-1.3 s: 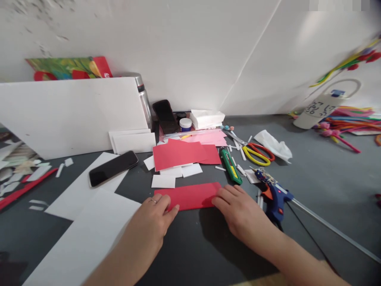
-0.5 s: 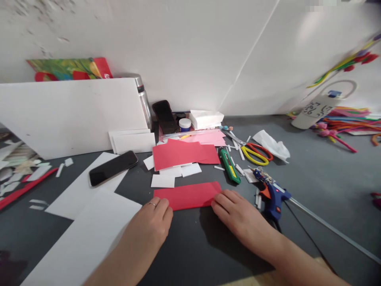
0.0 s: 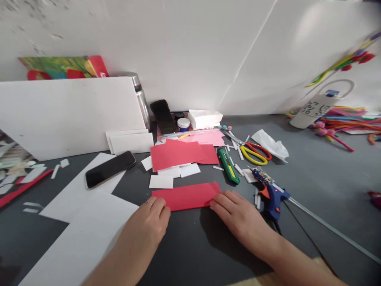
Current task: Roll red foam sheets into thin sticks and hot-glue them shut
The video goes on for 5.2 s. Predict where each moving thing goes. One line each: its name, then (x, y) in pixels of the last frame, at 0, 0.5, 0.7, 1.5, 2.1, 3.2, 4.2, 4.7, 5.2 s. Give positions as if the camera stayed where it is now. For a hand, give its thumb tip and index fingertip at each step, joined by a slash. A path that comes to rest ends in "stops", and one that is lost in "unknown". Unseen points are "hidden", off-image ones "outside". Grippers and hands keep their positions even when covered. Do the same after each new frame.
left hand: (155, 217)/(168, 217) (155, 213)/(165, 218) (155, 212)/(165, 218) (154, 213)/(173, 207) (150, 217)/(166, 215) (158, 215)/(170, 212) (152, 219)/(167, 220) (155, 212)/(168, 215) (154, 208)/(170, 212)
right hand: (217, 212)/(209, 208) (215, 211)/(209, 208) (216, 209)/(210, 209) (219, 200)/(211, 205) (215, 207)/(211, 207) (219, 200)/(214, 207) (217, 210)/(211, 208) (218, 204)/(212, 207) (215, 198)/(214, 205)

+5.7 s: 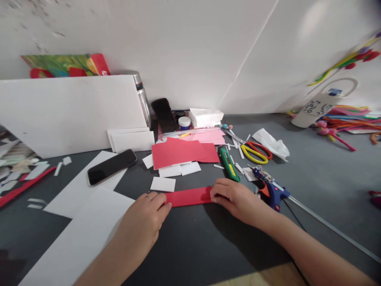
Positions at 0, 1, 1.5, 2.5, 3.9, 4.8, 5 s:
left hand: (158, 210)/(171, 211) (158, 213)/(164, 217) (163, 208)/(165, 217) (165, 213)/(172, 217) (155, 213)/(168, 213) stops
right hand: (214, 194)/(214, 202) (220, 200)/(218, 209) (218, 201)/(217, 209) (222, 208)/(216, 211) (220, 205)/(215, 207) (219, 193)/(219, 202) (219, 195)/(218, 203)

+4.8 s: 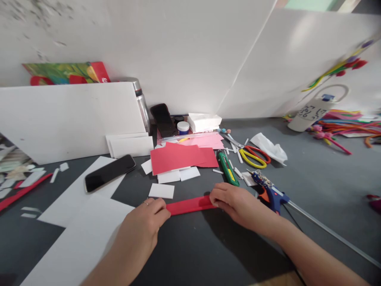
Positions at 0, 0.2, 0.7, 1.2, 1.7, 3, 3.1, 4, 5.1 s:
red foam strip: (187, 206) (187, 206) (188, 208) (188, 208) (188, 207) (188, 205) (189, 205) (189, 204) (196, 217)
left hand: (153, 215)/(168, 221) (152, 217)/(166, 222) (154, 215)/(164, 223) (156, 213)/(165, 220) (155, 221)/(164, 225) (157, 213)/(171, 215) (156, 212)/(171, 214) (157, 211)/(171, 212) (198, 205)/(205, 221)
right hand: (219, 199)/(218, 208) (219, 201)/(218, 209) (219, 204)/(219, 213) (220, 204)/(218, 212) (220, 213)/(214, 216) (218, 205)/(214, 209) (218, 203)/(215, 207) (218, 207)/(213, 206) (208, 180)/(206, 189)

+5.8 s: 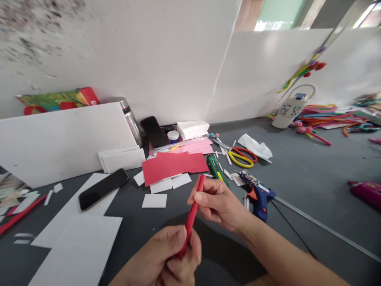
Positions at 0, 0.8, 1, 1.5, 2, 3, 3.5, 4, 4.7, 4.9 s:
red foam strip: (190, 222) (184, 223) (185, 224) (184, 226) (182, 218) (179, 223) (179, 227) (177, 221) (188, 208) (189, 210)
left hand: (186, 226)/(193, 252) (185, 219)/(185, 246) (187, 218)/(190, 240) (182, 222)/(185, 245) (189, 211)/(191, 224) (186, 213)/(187, 230) (183, 211)/(188, 227) (182, 214)/(183, 230) (187, 213)/(193, 223) (185, 214)/(193, 229)
right hand: (194, 195)/(192, 203) (189, 193)/(184, 206) (188, 192)/(184, 205) (191, 191)/(184, 202) (184, 189)/(193, 202) (183, 191)/(183, 205) (184, 195)/(183, 206) (179, 197)/(189, 207) (192, 180)/(198, 192) (194, 180)/(196, 189)

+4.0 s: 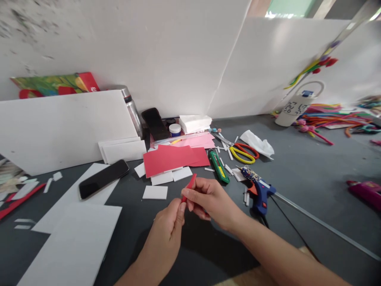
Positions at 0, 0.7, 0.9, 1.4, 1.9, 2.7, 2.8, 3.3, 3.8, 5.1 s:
red foam strip: (179, 212) (190, 199) (191, 202) (190, 198) (186, 198) (188, 198) (191, 196) (193, 202) (189, 199) (187, 204)
left hand: (184, 206)/(184, 220) (189, 205)/(194, 214) (187, 205)/(195, 220) (186, 203)/(192, 215) (188, 208)/(193, 210) (185, 205)/(191, 214) (185, 201)/(191, 208) (193, 210)/(194, 218) (188, 205)/(193, 218) (188, 202)/(193, 218)
right hand: (182, 189)/(191, 199) (195, 173)/(201, 184) (198, 173)/(199, 181) (191, 181)/(194, 190) (190, 181)/(194, 189) (188, 182)/(195, 192) (193, 176)/(202, 188) (190, 179)/(198, 189) (186, 186)/(196, 195) (194, 177)/(190, 187)

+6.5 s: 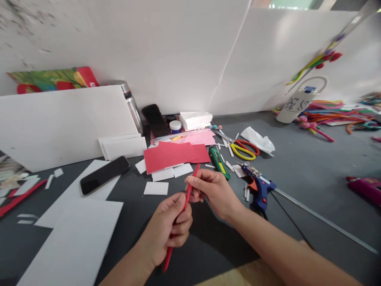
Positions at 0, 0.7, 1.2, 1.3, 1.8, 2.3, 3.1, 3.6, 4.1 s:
red foam strip: (184, 209) (181, 215) (179, 218) (180, 219) (181, 214) (181, 219) (179, 215) (179, 216) (178, 220)
left hand: (185, 194)/(188, 208) (185, 195)/(189, 209) (181, 199)/(183, 215) (182, 198)/(183, 215) (191, 198)/(190, 210) (184, 200)/(192, 211) (182, 196)/(190, 208) (186, 195)/(192, 203) (185, 198)/(193, 207)
right hand: (189, 177)/(194, 187) (191, 177)/(190, 180) (195, 179)/(188, 180) (195, 179)/(190, 180) (193, 176)/(190, 181) (198, 177)/(193, 184) (187, 185)/(187, 191) (186, 182)/(190, 187) (192, 175)/(188, 180)

